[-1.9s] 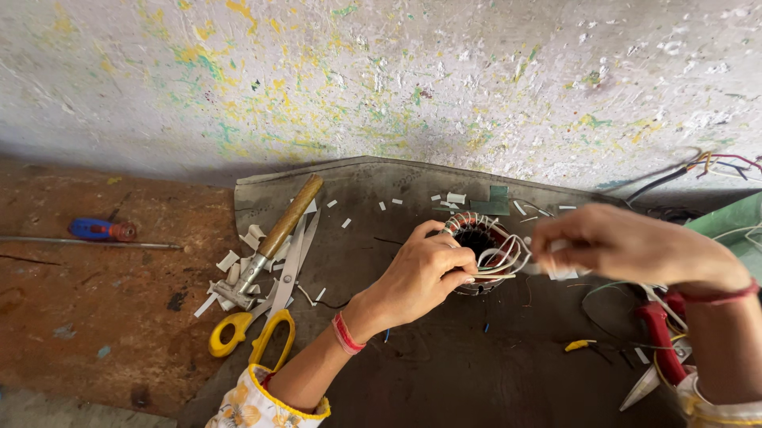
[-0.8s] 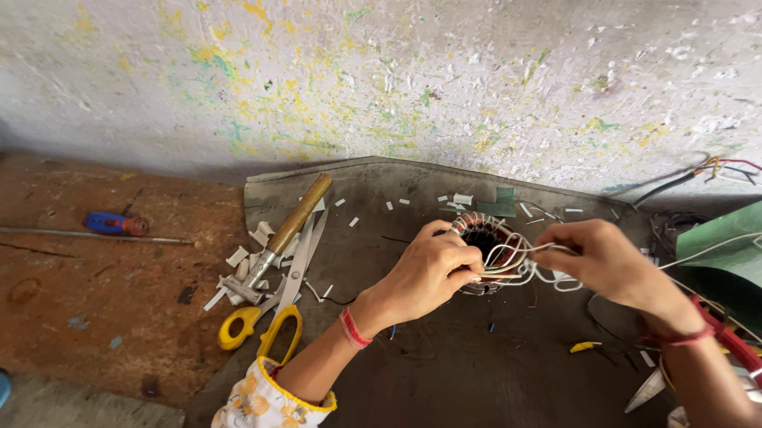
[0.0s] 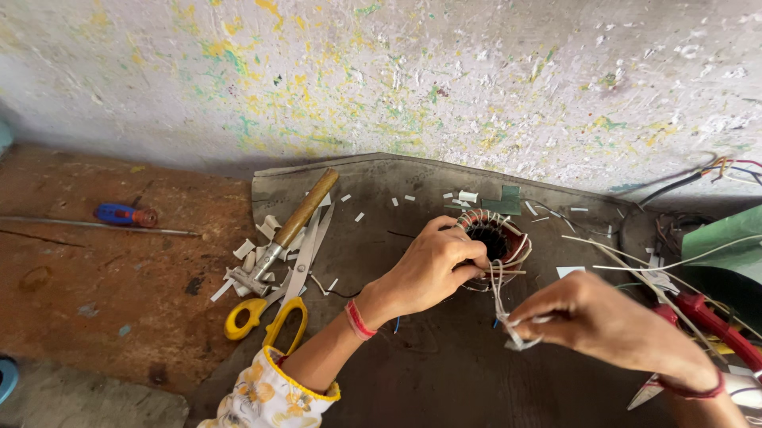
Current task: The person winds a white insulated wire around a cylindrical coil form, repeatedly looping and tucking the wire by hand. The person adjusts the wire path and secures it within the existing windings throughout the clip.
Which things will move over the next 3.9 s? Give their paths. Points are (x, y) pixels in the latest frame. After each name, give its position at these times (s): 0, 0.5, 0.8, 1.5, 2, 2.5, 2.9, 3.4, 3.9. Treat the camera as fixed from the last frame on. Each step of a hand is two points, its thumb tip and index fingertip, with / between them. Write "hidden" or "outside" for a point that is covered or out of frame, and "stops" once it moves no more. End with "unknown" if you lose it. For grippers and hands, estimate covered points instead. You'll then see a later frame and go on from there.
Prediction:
white binding wire: (506, 319) (514, 279) (513, 279) (534, 288) (577, 294) (583, 303) (566, 310) (522, 300) (565, 311)
right hand: (517, 334)/(503, 324) (575, 278)/(571, 244) (539, 296)/(530, 264) (558, 312)/(570, 304) (633, 297)/(627, 303) (624, 300)/(632, 310) (528, 288)/(539, 276) (523, 317)/(523, 319) (548, 266)/(545, 253)

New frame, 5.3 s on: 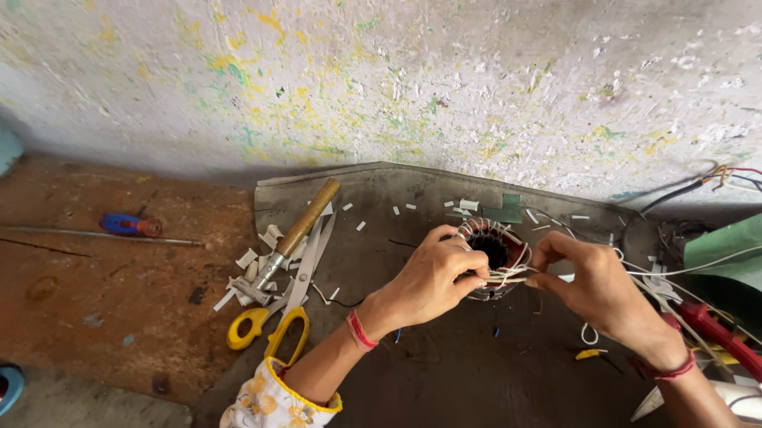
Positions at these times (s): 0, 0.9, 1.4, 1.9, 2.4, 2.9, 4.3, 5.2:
white binding wire: (524, 276) (574, 292) (524, 285) (512, 282) (507, 285) (499, 290) (495, 297) (552, 306)
left hand: (480, 278)/(475, 280) (479, 278)/(475, 278) (478, 280)/(475, 279) (481, 280)/(477, 278) (478, 280)/(476, 279) (484, 286)/(497, 259) (481, 281)/(496, 252) (517, 309)/(497, 266)
right hand: (529, 281)/(535, 261) (554, 265)/(554, 271) (509, 300)/(509, 270) (515, 285)/(513, 275) (511, 294)/(510, 286) (508, 296)/(509, 296) (505, 313)/(495, 310) (539, 275)/(528, 278)

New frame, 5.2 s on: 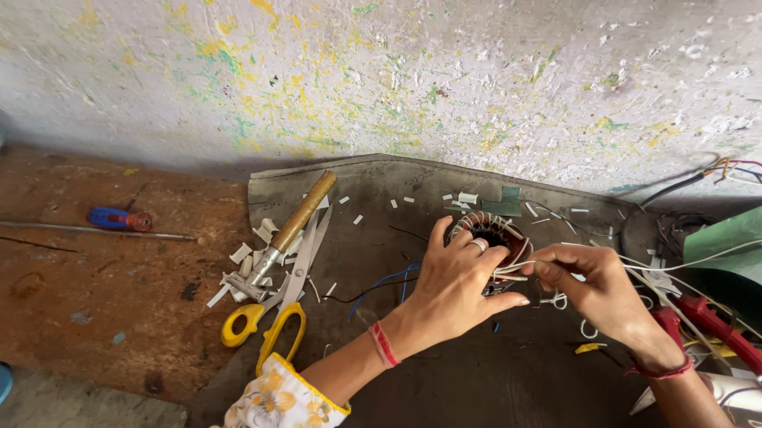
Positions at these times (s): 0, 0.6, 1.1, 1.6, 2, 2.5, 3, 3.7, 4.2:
white binding wire: (554, 298) (555, 301) (555, 299) (556, 299) (559, 299) (555, 301) (525, 288) (532, 280) (556, 289)
left hand: (519, 302)/(499, 259) (526, 272)/(500, 266) (495, 310)/(498, 256) (438, 260)/(468, 252) (428, 264)/(438, 220) (492, 292)/(493, 253) (503, 286)/(485, 274) (500, 292)/(480, 279) (517, 286)/(494, 260)
right hand: (540, 267)/(529, 271) (536, 269)/(526, 269) (538, 269)/(527, 269) (541, 270)/(529, 270) (540, 269)/(530, 269) (535, 277)/(522, 281) (546, 255)/(534, 283) (563, 248)/(560, 274) (569, 227)/(560, 248)

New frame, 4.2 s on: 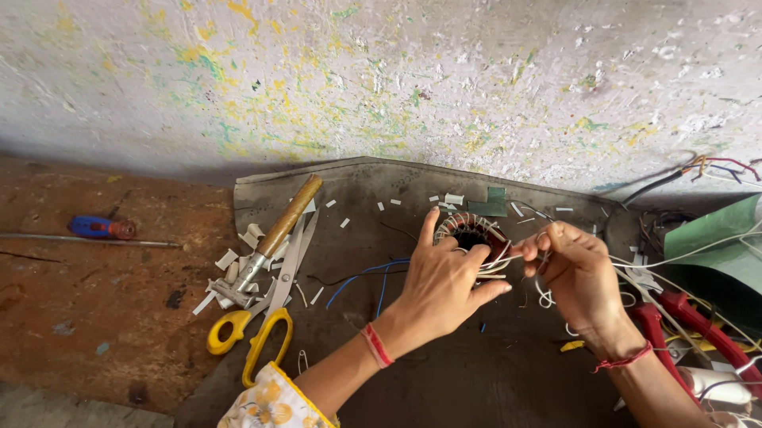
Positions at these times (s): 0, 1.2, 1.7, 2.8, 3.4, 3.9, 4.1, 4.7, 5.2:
white binding wire: (543, 290) (542, 293) (543, 292) (534, 282) (537, 290) (547, 303) (508, 277) (502, 272) (536, 290)
left hand: (505, 288)/(482, 262) (511, 273)/(507, 248) (513, 272)/(510, 252) (512, 271)/(512, 258) (511, 303)/(506, 252) (483, 285)/(474, 282) (484, 282)/(473, 280) (477, 284)/(481, 275) (483, 292)/(479, 277)
right hand: (555, 228)/(546, 249) (521, 258)/(526, 277) (528, 245)/(518, 236) (535, 233)/(523, 247) (518, 253)/(516, 253) (519, 276)/(521, 288) (522, 275)/(515, 289) (511, 264)/(502, 300) (546, 237)/(538, 263)

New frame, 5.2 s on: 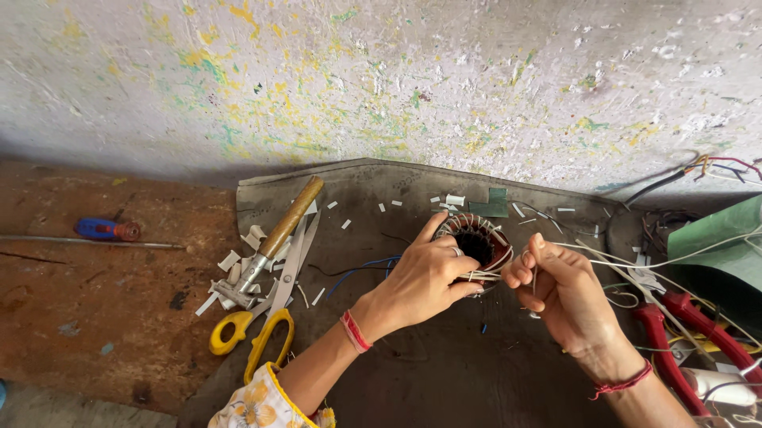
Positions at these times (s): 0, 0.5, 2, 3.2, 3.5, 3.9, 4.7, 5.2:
white binding wire: (531, 289) (538, 299) (552, 295) (562, 259) (563, 275) (559, 292) (564, 280) (533, 269)
left hand: (478, 291)/(474, 276) (482, 288)/(477, 271) (468, 269)/(479, 264) (476, 272)/(477, 272) (484, 277)/(481, 278) (483, 275)/(478, 276) (473, 272)/(476, 275) (476, 263)/(474, 263)
right hand: (540, 236)/(533, 262) (540, 246)/(526, 271) (614, 232)/(593, 236) (598, 229)/(597, 217) (602, 224)/(602, 205) (598, 270)/(593, 271) (593, 257)/(591, 250) (546, 263)/(546, 241)

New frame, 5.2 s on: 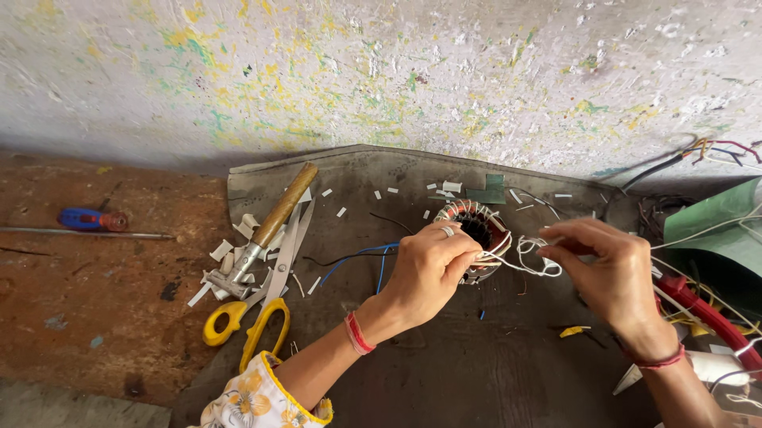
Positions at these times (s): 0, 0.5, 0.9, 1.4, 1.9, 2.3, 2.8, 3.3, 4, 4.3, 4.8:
white binding wire: (532, 256) (538, 251) (525, 259) (527, 247) (527, 247) (525, 246) (529, 248) (524, 249) (538, 255) (534, 260) (514, 253)
right hand: (544, 249)/(545, 227) (570, 227)/(576, 221) (538, 248)/(535, 231) (529, 255)/(534, 243) (505, 284)/(509, 276) (501, 297)/(513, 293) (511, 292)/(523, 285) (507, 284)/(515, 273) (491, 304)/(488, 290) (494, 302)/(481, 285) (505, 285)/(513, 269)

